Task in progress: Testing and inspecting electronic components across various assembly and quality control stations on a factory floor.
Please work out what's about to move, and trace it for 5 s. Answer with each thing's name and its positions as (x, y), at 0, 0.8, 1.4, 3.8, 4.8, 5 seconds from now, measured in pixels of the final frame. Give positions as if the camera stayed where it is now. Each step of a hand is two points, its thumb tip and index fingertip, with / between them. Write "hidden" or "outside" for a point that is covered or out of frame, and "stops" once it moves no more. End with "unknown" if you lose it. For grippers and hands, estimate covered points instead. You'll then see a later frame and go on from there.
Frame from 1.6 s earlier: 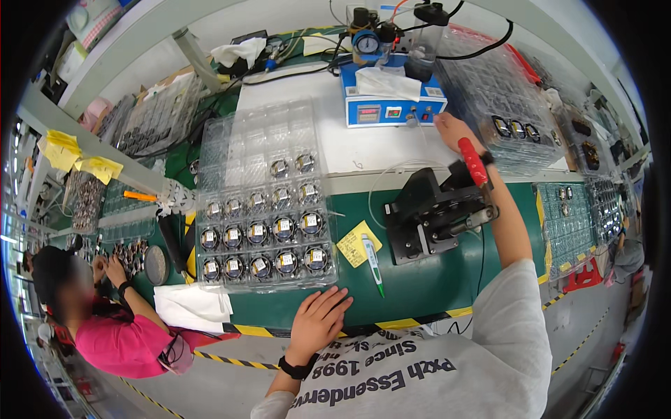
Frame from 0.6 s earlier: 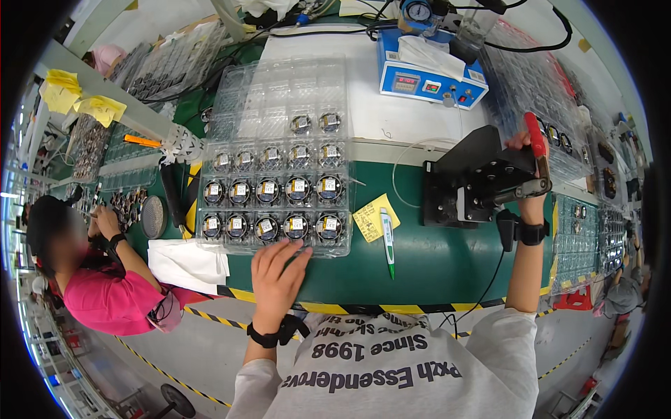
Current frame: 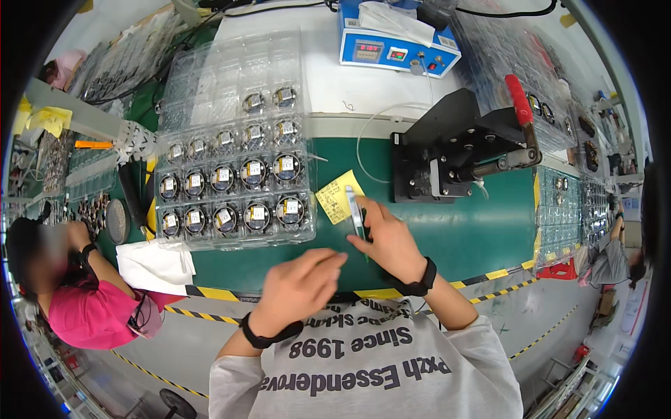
white pen with green tip: (355, 214) (379, 228) (378, 225) (382, 251) (387, 242) (400, 237)
yellow sticky note pad: (340, 197) (350, 234) (350, 234) hidden (351, 228) (347, 235)
right hand: (360, 234)/(362, 201) (377, 238)/(393, 186) (373, 230)/(394, 188) (358, 234)/(370, 240) (364, 227)/(373, 234) (365, 230)/(374, 233)

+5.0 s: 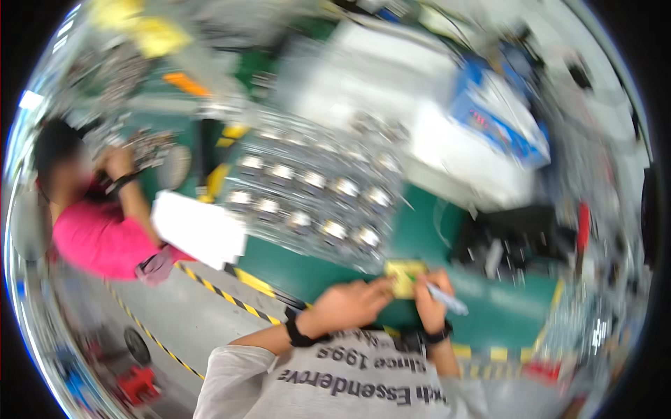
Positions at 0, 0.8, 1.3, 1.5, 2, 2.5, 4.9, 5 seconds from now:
white pen with green tip: (443, 297) (441, 283) (439, 284) (439, 284) (438, 285) (438, 283) (438, 291) (437, 289)
left hand: (373, 305)/(383, 297) (385, 302)/(394, 291) (383, 301)/(395, 289) (384, 300)/(395, 289) (383, 301)/(395, 288) (382, 300)/(394, 288) (308, 247)/(304, 236) (309, 249)/(308, 227)
right hand: (418, 280)/(423, 285) (431, 270)/(436, 276) (428, 272)/(433, 279) (427, 272)/(432, 279) (426, 274)/(432, 279) (425, 273)/(432, 279) (420, 275)/(427, 278) (418, 275)/(426, 277)

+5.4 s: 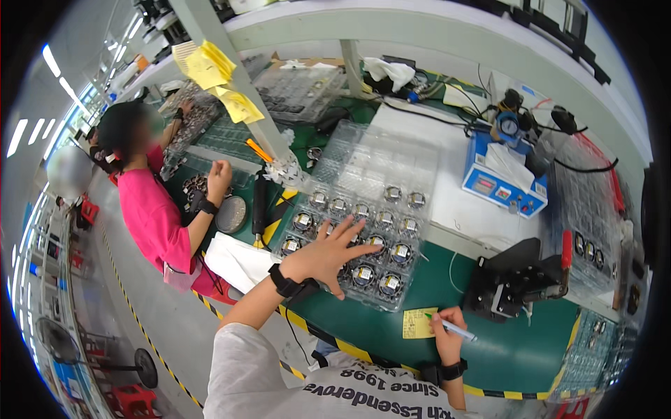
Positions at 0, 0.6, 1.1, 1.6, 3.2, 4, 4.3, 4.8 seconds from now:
white pen with green tip: (452, 327) (450, 324) (449, 324) (447, 324) (452, 302) (448, 299) (449, 301) (453, 303)
clear plastic tray of round components: (364, 209) (362, 206) (361, 207) (365, 195) (362, 178) stops
left hand: (339, 294)/(377, 245) (341, 291)/(371, 241) (343, 290)/(363, 243) (343, 265)/(358, 224) (349, 315)/(358, 292) unknown
right hand: (433, 316)/(440, 319) (433, 312)/(439, 315) (431, 313)/(437, 316) (430, 313)/(435, 316) (439, 297)/(441, 296) stops

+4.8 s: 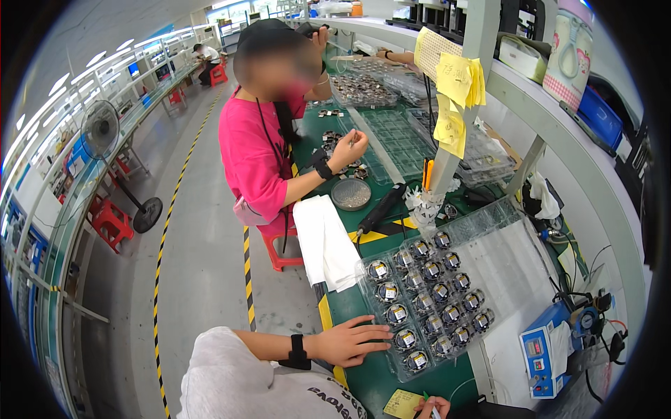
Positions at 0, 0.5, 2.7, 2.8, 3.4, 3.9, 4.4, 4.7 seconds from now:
left hand: (365, 353)/(391, 345) (366, 353)/(391, 345) (335, 338)/(400, 254) (290, 335)/(386, 243) (247, 394)/(386, 297) outside/(426, 373) (358, 373)/(380, 369) (349, 369)/(369, 365)

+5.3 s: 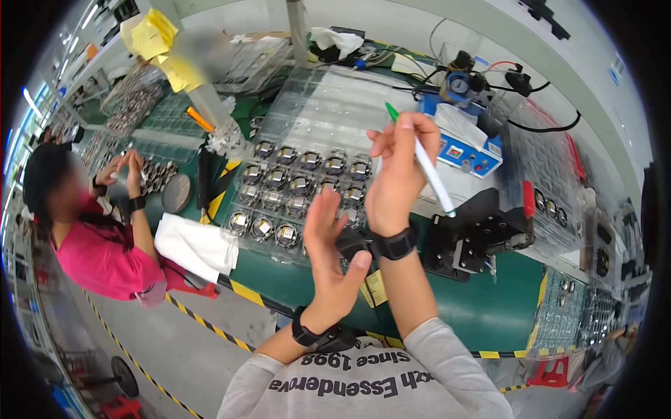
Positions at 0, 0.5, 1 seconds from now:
white pen with green tip: (423, 159) (428, 162) (451, 172)
left hand: (362, 245)/(324, 197) (368, 248)/(337, 203) (395, 262)/(365, 220)
right hand: (402, 121)/(402, 119) (412, 124)/(411, 121) (437, 132)/(433, 128)

